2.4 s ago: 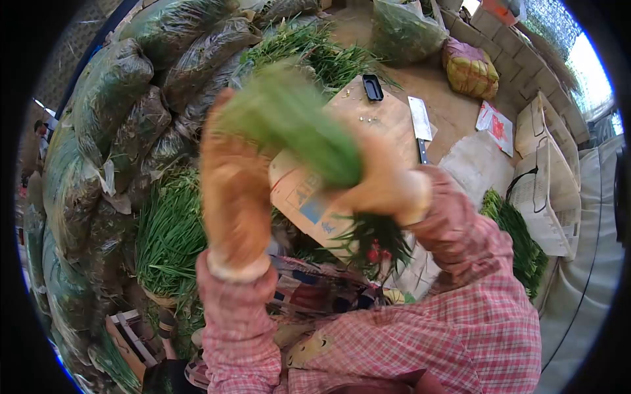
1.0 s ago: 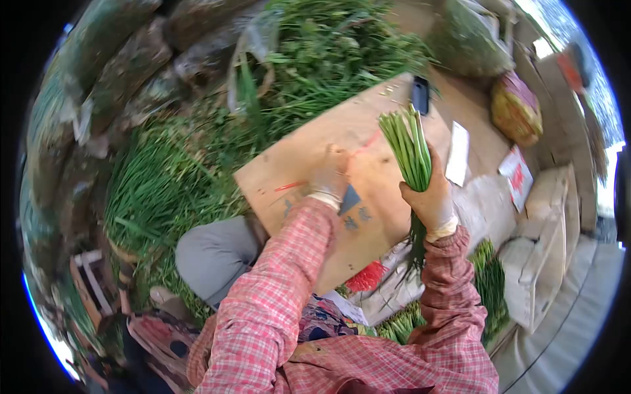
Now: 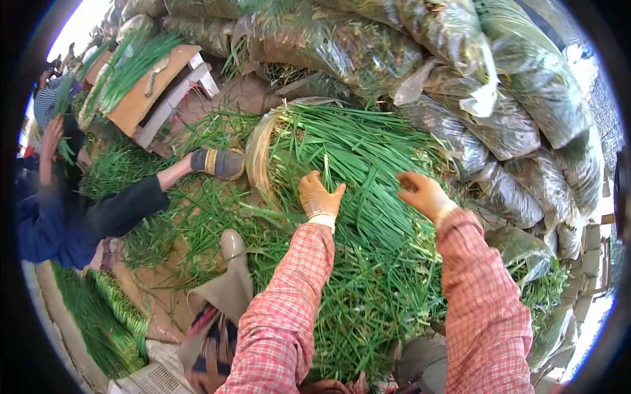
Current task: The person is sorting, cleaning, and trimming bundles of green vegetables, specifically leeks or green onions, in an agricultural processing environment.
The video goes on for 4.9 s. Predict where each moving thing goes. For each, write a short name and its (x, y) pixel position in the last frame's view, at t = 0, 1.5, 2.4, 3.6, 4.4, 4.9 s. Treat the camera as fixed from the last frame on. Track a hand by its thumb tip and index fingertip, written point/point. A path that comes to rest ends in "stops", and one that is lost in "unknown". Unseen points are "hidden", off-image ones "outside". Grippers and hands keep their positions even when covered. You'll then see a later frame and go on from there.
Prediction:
leafy bunch of green leeks: hidden (285, 191) (288, 231) (137, 217) (415, 378) outside
left hand: (335, 183)/(318, 174) (262, 196)/(267, 189) (263, 232)/(271, 214) (97, 274)/(79, 224) outside outside
right hand: (400, 195)/(400, 177) (297, 208)/(294, 187) (281, 202)/(273, 162) (350, 195)/(315, 223) outside outside

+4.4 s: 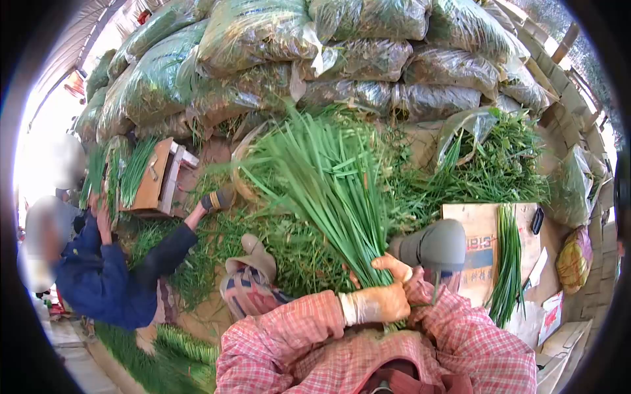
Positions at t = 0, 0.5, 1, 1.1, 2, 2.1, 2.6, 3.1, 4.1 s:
leafy bunch of green leeks: (340, 212) (339, 277) (317, 277) (315, 270) (335, 283) (336, 283) (329, 282) (319, 281) (312, 273)
left hand: (393, 309)/(393, 303) (381, 330)/(391, 325) (382, 339)/(390, 332) (384, 333)/(392, 328) (307, 219)/(312, 206) (300, 223)/(306, 211) (288, 222)/(293, 215) (286, 225)/(290, 228) (248, 188)/(255, 185)
right hand: (374, 263)/(350, 260) (366, 305)/(348, 289) (348, 302)/(324, 311) (351, 301)/(325, 300) (358, 319)/(341, 287) (360, 317)/(342, 286) (354, 311)/(336, 281) (348, 310)/(334, 282) (347, 308)/(330, 285)

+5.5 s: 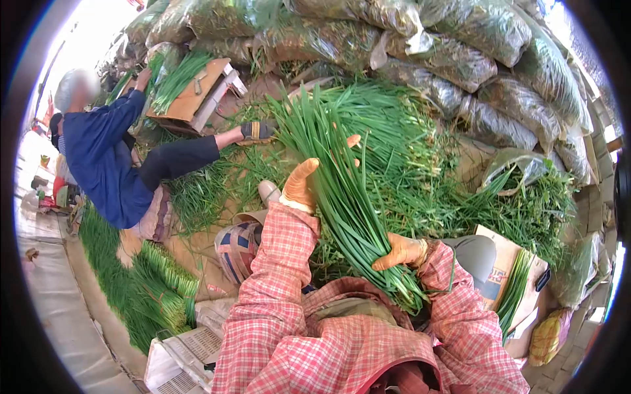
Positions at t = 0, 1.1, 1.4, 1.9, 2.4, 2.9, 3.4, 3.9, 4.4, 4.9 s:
leafy bunch of green leeks: (345, 202) (410, 243) (359, 237) (268, 306) (280, 331) (252, 301) (256, 240) (264, 241) (244, 258) (274, 272)
left hand: (315, 162)/(342, 132) (414, 209)/(414, 189) (308, 206)/(339, 191) (152, 388)/(170, 364) outside (116, 362)/(130, 359) (79, 302)/(97, 279) (105, 255)/(136, 247) (117, 267)/(141, 279) (128, 220)/(145, 244)
right hand: (374, 271)/(356, 246) (449, 225)/(455, 203) (422, 226)/(427, 210) (342, 247)/(340, 247) (268, 306)/(250, 268) (352, 252)/(350, 247) (420, 216)/(422, 217) (342, 202)/(332, 200) (423, 199)/(423, 202) (252, 249)/(239, 245)

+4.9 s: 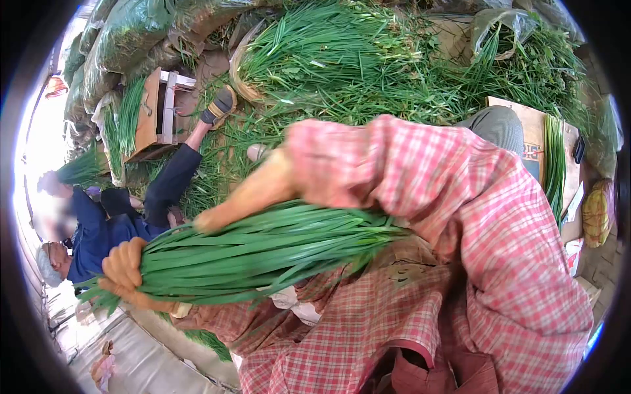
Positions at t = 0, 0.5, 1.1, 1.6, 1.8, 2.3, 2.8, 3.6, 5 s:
leafy bunch of green leeks: (256, 251) (259, 239) (250, 240) (260, 232) (259, 233) (258, 238) (254, 241) (264, 240) (271, 252)
left hand: (104, 281)/(129, 291) (174, 298)/(185, 295) (193, 313)/(201, 299) (196, 309)/(202, 294) (194, 308)/(203, 298) (194, 310)/(202, 300) (192, 310)/(202, 300) (185, 311)/(201, 314) (187, 317)/(204, 319)
right hand: (216, 241)/(216, 239) (340, 177)/(338, 170) (269, 213)/(291, 176) (358, 100)/(357, 95) (376, 103)/(373, 89) (356, 109)/(351, 109) (269, 187)/(273, 185) (296, 159)/(296, 152) (275, 181)/(290, 172)

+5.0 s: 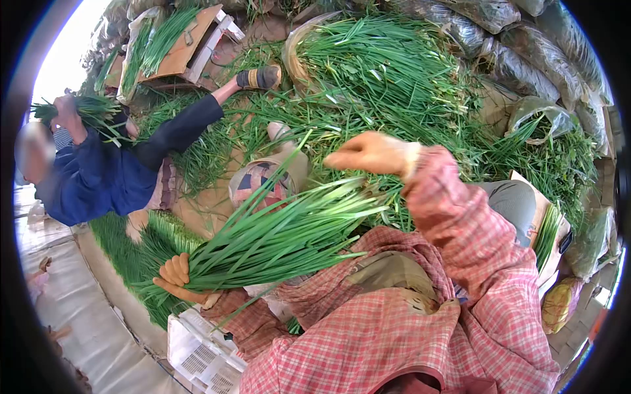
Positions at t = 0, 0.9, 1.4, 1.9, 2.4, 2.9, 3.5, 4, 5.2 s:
leafy bunch of green leeks: (276, 236) (287, 246) (269, 211) (267, 210) (270, 209) (270, 200) (274, 205) (273, 214) (283, 216)
left hand: (153, 277)/(174, 285) (172, 259)/(187, 267) (195, 269)/(208, 262) (198, 274)/(209, 257) (201, 274)/(211, 264) (212, 261)/(219, 254) (216, 271)/(215, 261) (196, 279)/(206, 269) (197, 271)/(206, 268)
right hand: (331, 165)/(338, 163) (300, 196)/(282, 198) (523, 99)/(519, 101) (344, 156)/(340, 151) (354, 159)/(355, 162) (351, 178)/(336, 168) (495, 126)/(493, 123) (342, 205)/(346, 212) (563, 181)/(558, 179)

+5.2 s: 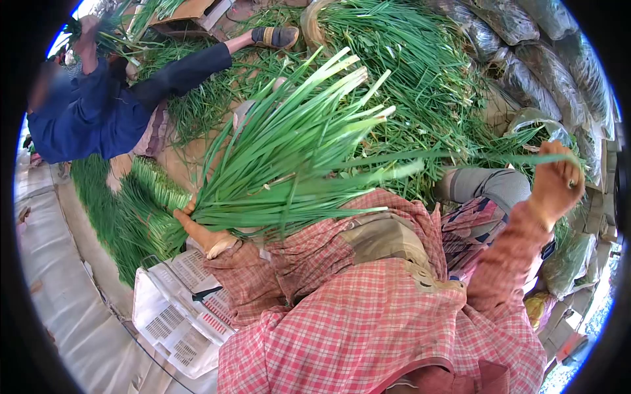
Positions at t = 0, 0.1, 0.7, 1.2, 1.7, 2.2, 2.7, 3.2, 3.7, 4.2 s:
leafy bunch of green leeks: (281, 163) (278, 162) (267, 171) (265, 170) (274, 170) (271, 172) (275, 181) (264, 178) (281, 50) (567, 39)
left hand: (176, 212)/(188, 208) (176, 212)/(188, 208) (160, 212)/(175, 208) (159, 211)/(173, 209) (164, 203)/(179, 202) (165, 203)/(180, 205) (156, 197)/(175, 213) (150, 190)/(170, 206) unknown
right hand: (565, 167)/(559, 165) (545, 134)/(548, 131) (369, 136)/(368, 136) (352, 150)/(355, 139) (442, 150)/(442, 143) (341, 146)/(339, 131) (469, 122)/(466, 113) (332, 86)/(325, 82) (466, 117)/(471, 91) unknown

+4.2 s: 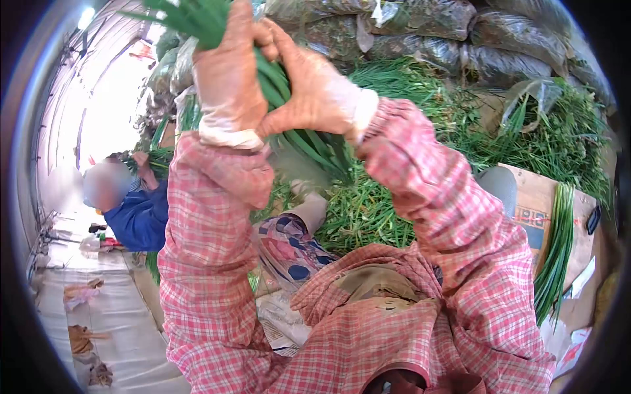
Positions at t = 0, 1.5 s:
leafy bunch of green leeks: (281, 98) (267, 251)
left hand: (236, 7)/(250, 28) (204, 276)/(214, 279)
right hand: (263, 121)/(273, 24) (305, 227)/(320, 220)

